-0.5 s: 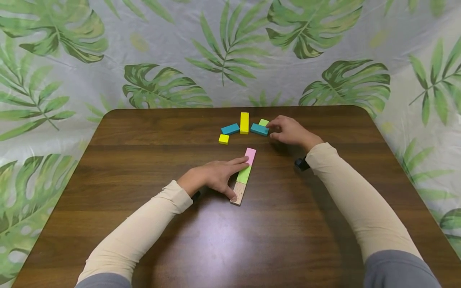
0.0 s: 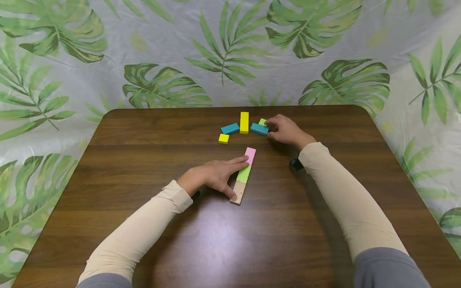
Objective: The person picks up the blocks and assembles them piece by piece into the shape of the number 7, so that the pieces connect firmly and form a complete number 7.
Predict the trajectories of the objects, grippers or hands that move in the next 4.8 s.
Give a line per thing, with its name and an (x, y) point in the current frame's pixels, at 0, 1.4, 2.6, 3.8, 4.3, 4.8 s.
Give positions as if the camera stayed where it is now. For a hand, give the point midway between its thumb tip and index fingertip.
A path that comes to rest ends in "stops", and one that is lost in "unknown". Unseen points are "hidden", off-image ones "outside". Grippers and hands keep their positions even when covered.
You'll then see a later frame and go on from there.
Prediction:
long yellow block: (244, 122) (244, 122) (245, 129) (257, 128) (254, 134) (254, 135)
small light green block: (262, 122) (262, 122) (262, 122) (270, 114) stops
right hand: (270, 130) (252, 127) (248, 136) (261, 130) stops

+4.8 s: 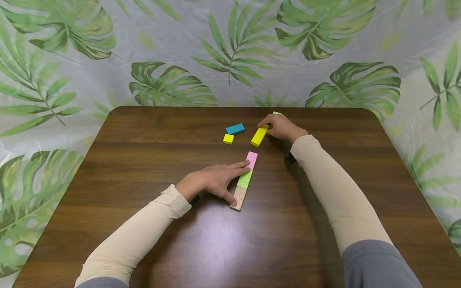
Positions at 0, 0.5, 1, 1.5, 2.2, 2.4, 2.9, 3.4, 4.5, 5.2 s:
right hand: (266, 129) (266, 130) (266, 129) (266, 130) (262, 133) (261, 134) (261, 136) (261, 137) (261, 139) (263, 141)

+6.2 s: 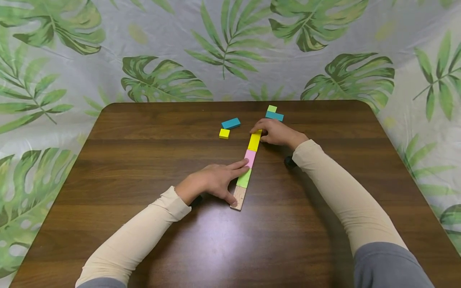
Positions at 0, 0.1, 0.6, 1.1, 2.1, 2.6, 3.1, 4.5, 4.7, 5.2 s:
small light green block: (272, 108) (272, 108) (272, 108) (272, 108) (272, 108) (272, 109) (272, 109) (290, 113) stops
teal rectangular block: (274, 116) (274, 116) (274, 116) (274, 116) (274, 116) (274, 116) (274, 116) (295, 122) stops
right hand: (258, 136) (258, 136) (258, 136) (260, 130) (283, 111) (280, 106) (276, 108) (295, 112) stops

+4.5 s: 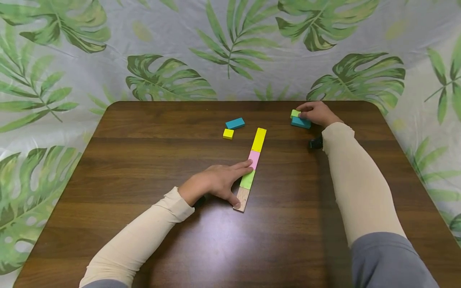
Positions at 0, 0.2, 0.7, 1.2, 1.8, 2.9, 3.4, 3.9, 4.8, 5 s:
small light green block: (295, 114) (296, 113) (294, 112) (293, 111) (294, 112) (286, 112) (281, 113) (271, 117) (264, 122) (263, 123)
right hand: (300, 112) (300, 112) (298, 110) (297, 109) (297, 111) (290, 112) (284, 113) (275, 116) (269, 122) (269, 122)

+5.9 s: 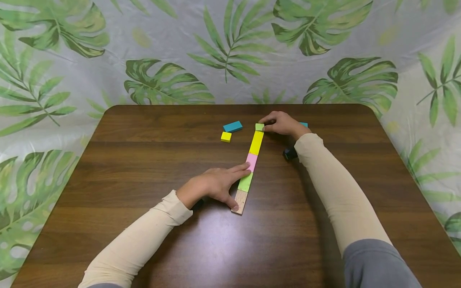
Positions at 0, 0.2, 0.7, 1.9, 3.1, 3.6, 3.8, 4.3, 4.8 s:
right hand: (265, 126) (264, 126) (264, 127) (287, 115) (308, 126) (307, 126) (306, 125) stops

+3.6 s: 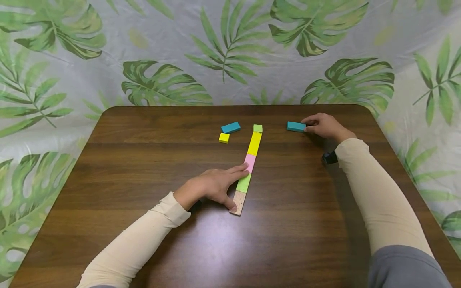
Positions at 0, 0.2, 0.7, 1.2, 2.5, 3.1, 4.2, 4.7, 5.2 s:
teal rectangular block: (296, 126) (295, 126) (294, 126) (293, 126) (269, 120) (261, 119) (244, 123) (237, 124) (228, 127)
teal rectangular block: (231, 127) (231, 127) (231, 127) (231, 127) (231, 127) (231, 127) (231, 127) (222, 129) (212, 132)
right hand: (305, 126) (304, 126) (302, 126) (301, 126) (277, 120) (270, 118) (254, 121) (246, 123) (237, 127)

